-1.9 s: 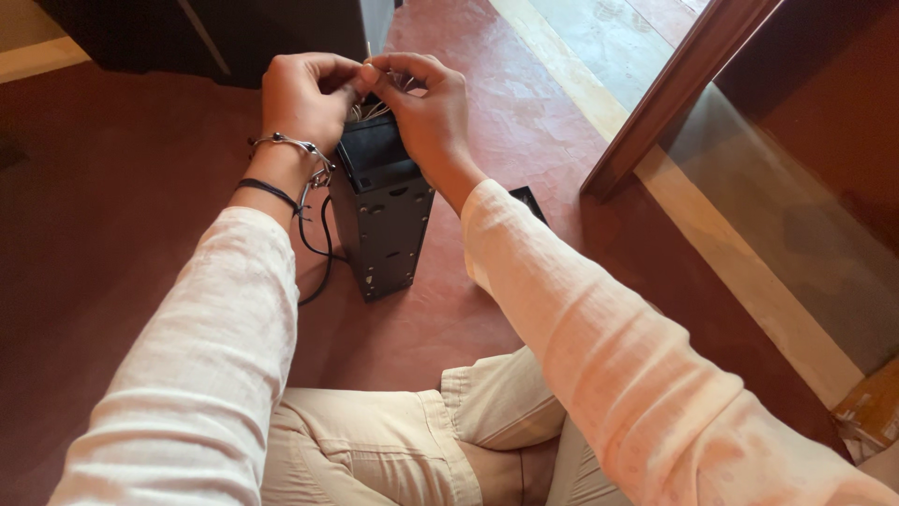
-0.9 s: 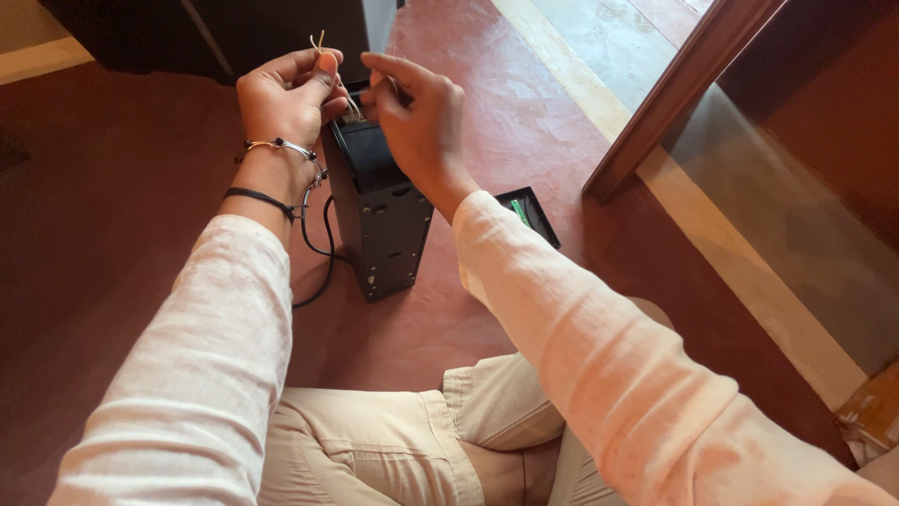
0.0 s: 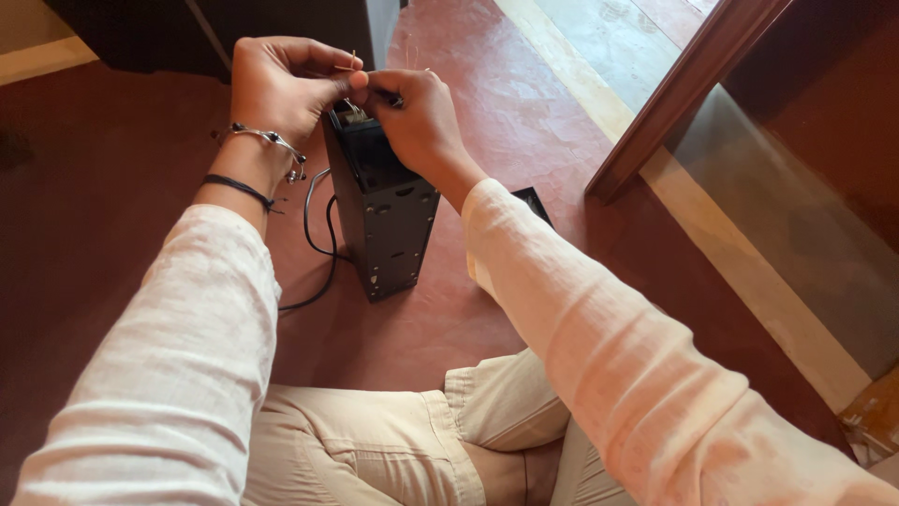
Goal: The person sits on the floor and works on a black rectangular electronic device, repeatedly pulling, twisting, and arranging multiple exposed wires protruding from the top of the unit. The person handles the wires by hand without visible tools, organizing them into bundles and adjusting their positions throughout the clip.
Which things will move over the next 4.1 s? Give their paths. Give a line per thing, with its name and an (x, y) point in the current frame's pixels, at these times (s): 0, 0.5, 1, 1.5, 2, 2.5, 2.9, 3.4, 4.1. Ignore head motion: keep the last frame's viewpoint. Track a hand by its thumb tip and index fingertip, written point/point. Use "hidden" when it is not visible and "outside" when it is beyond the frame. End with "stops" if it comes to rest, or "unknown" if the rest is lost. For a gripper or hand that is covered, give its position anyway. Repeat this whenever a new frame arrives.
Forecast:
bundle of white wires: (350, 96) (347, 94) (350, 96) (352, 92) (354, 87) (361, 104) stops
left hand: (363, 79)/(356, 64) (358, 70)/(348, 61) (358, 69)/(357, 60) (368, 88)/(369, 78) (344, 78)/(345, 16) (362, 77)/(360, 102) (366, 94)/(365, 100) (358, 98)/(354, 104) (369, 88)/(362, 85)

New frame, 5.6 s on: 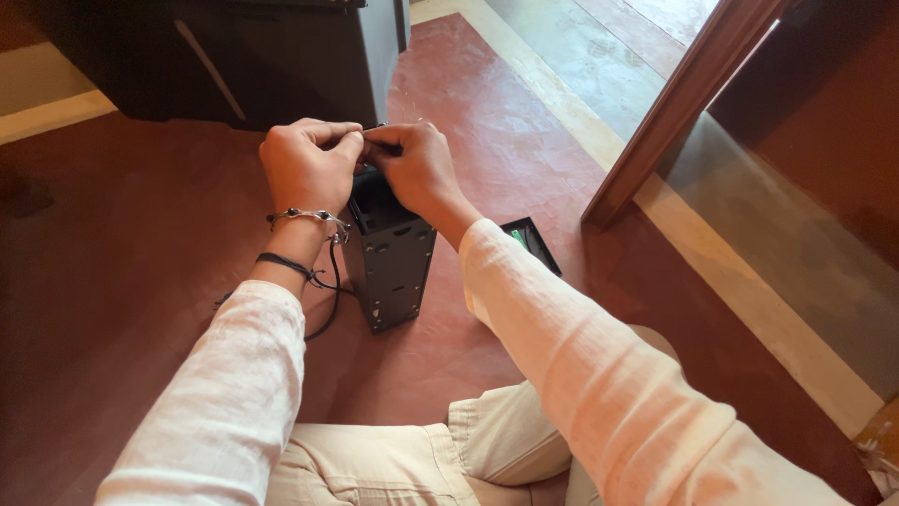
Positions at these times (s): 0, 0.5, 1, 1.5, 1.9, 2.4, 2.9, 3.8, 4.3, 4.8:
bundle of white wires: (360, 149) (355, 145) (350, 153) (345, 157) (344, 158) (351, 166) (352, 171) (349, 157) (355, 158) (358, 166)
left hand: (354, 132)/(359, 128) (346, 137)/(346, 115) (345, 141)/(354, 131) (340, 156)/(350, 149) (327, 154)/(354, 150) (340, 168)/(346, 155) (344, 173)/(345, 165) (340, 152)/(336, 151) (346, 143)/(347, 143) (357, 142)/(356, 144)
right hand: (365, 148)/(361, 134) (357, 143)/(358, 133) (350, 152)/(352, 141) (354, 157)/(354, 146) (359, 163)/(354, 153) (354, 164)/(349, 152) (357, 163)/(351, 152) (357, 154)/(355, 146) (364, 150)/(362, 144) (356, 153)/(360, 146)

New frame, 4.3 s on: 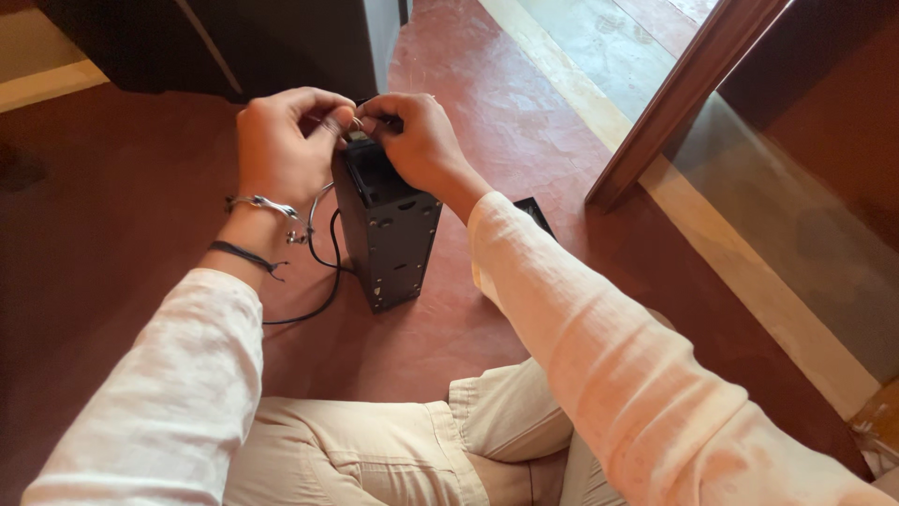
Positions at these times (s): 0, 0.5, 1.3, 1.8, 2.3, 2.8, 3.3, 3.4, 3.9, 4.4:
bundle of white wires: (355, 124) (358, 133) (337, 112) (348, 119) (323, 112) stops
thin tan and brown wires: hidden hidden (371, 123) (372, 129) (402, 104) (398, 102) (388, 103) (384, 99) (380, 99) (366, 119)
left hand: (346, 112)/(347, 112) (358, 111)/(356, 114) (323, 120)/(330, 119) (353, 130)/(338, 129) (317, 52)/(331, 37) (377, 89)/(354, 28) (376, 108)/(373, 89) (376, 107)/(374, 89) (378, 109)/(376, 103) (343, 87)/(345, 91)
right hand: (365, 120)/(363, 114) (356, 123)/(361, 116) (377, 104)/(373, 97) (375, 119)/(438, 56) (376, 112)/(391, 101) (384, 107)/(390, 102) (379, 119)/(379, 112) (382, 113)/(383, 101) (376, 119)/(384, 72) (377, 109)/(380, 99)

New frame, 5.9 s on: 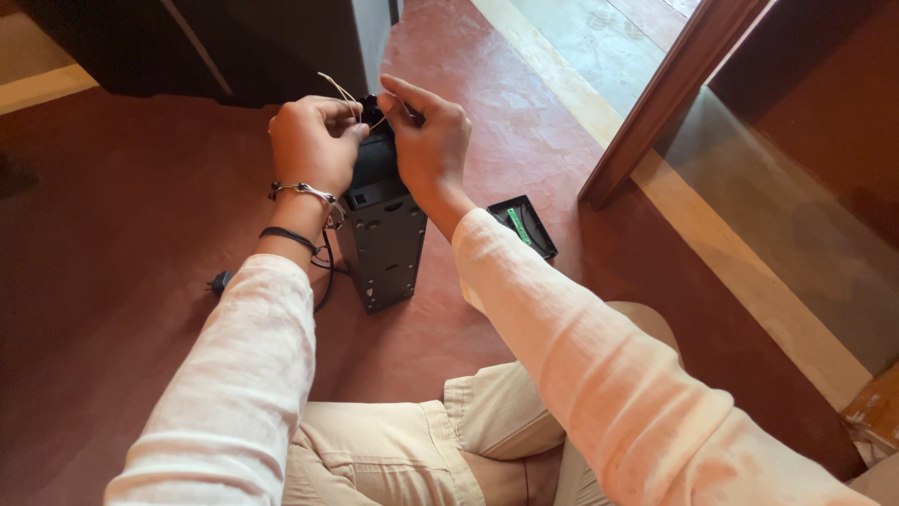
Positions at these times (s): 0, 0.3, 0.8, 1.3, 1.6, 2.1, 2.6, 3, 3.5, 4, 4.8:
bundle of white wires: (314, 119) (314, 119) (314, 119) (308, 105) (306, 99) (304, 92) (304, 91) (336, 131) hidden hidden (277, 131)
thin tan and brown wires: (353, 104) (355, 104) (347, 95) (344, 101) (345, 100) (373, 123) (349, 107) (349, 107) (354, 98) (352, 95) (367, 106)
left hand: (365, 127)/(357, 110) (369, 135)/(361, 122) (345, 121)/(349, 110) (359, 120)/(352, 100) (353, 118)/(329, 62) (323, 101)/(276, 73) (322, 97)/(288, 69) (323, 103)/(298, 69) (360, 119)/(345, 78) (362, 113)/(336, 70) (370, 133)/(375, 92)
right hand: (383, 97)/(389, 77) (370, 98)/(373, 83) (369, 101)/(356, 64) (369, 112)/(361, 71) (359, 114)/(361, 102) (412, 88)/(410, 88) (414, 74)/(434, 65) (391, 103)/(401, 65) (379, 89)/(408, 94) (360, 105)/(361, 81) (368, 110)/(363, 100)

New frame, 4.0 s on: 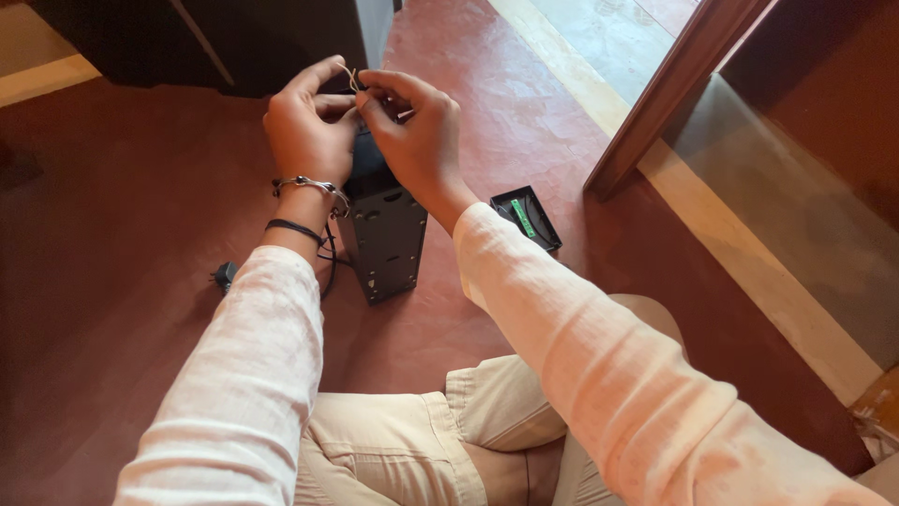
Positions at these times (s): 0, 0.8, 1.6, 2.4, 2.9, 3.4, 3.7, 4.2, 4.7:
thin tan and brown wires: (355, 84) (371, 96) (367, 100) (369, 93) (362, 98) (366, 104) (365, 93) (367, 95) (360, 89)
left hand: (366, 103)/(338, 59) (373, 123)/(378, 81) (370, 110)/(371, 97) (364, 102)/(368, 96) (357, 89)/(359, 95) (350, 93)/(358, 84) (358, 82)/(367, 85) (358, 100)/(363, 87) (355, 85)/(361, 76)
right hand: (363, 94)/(363, 70) (371, 100)/(367, 90) (367, 94)/(373, 85) (374, 84)/(374, 87) (369, 94)/(371, 93) (377, 79)/(367, 96) (377, 84)/(365, 104) (370, 91)/(368, 89) (364, 91)/(364, 82)

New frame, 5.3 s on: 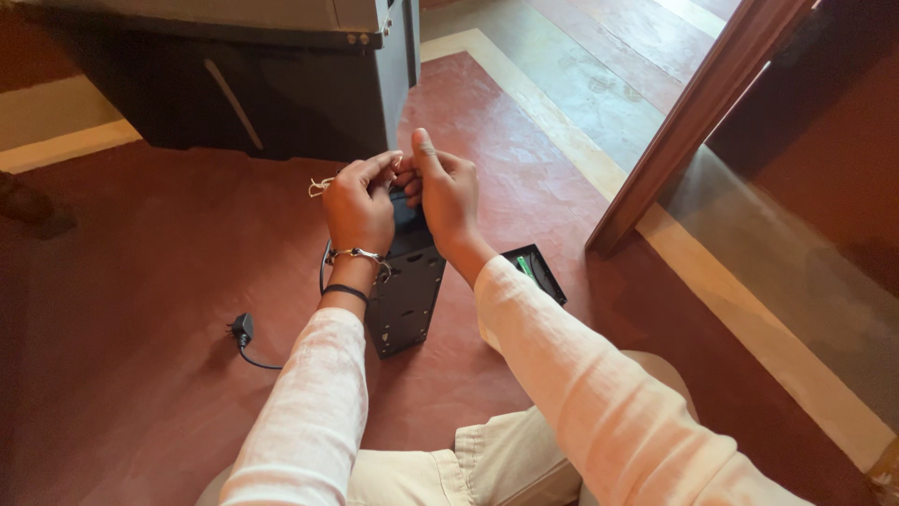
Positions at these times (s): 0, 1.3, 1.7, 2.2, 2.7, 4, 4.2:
right hand: (420, 135)/(399, 166) (394, 167)/(397, 167) (400, 166)/(399, 165) (392, 170)/(394, 168) (393, 168)/(394, 164) (402, 165)/(403, 166) (405, 164)/(406, 165)

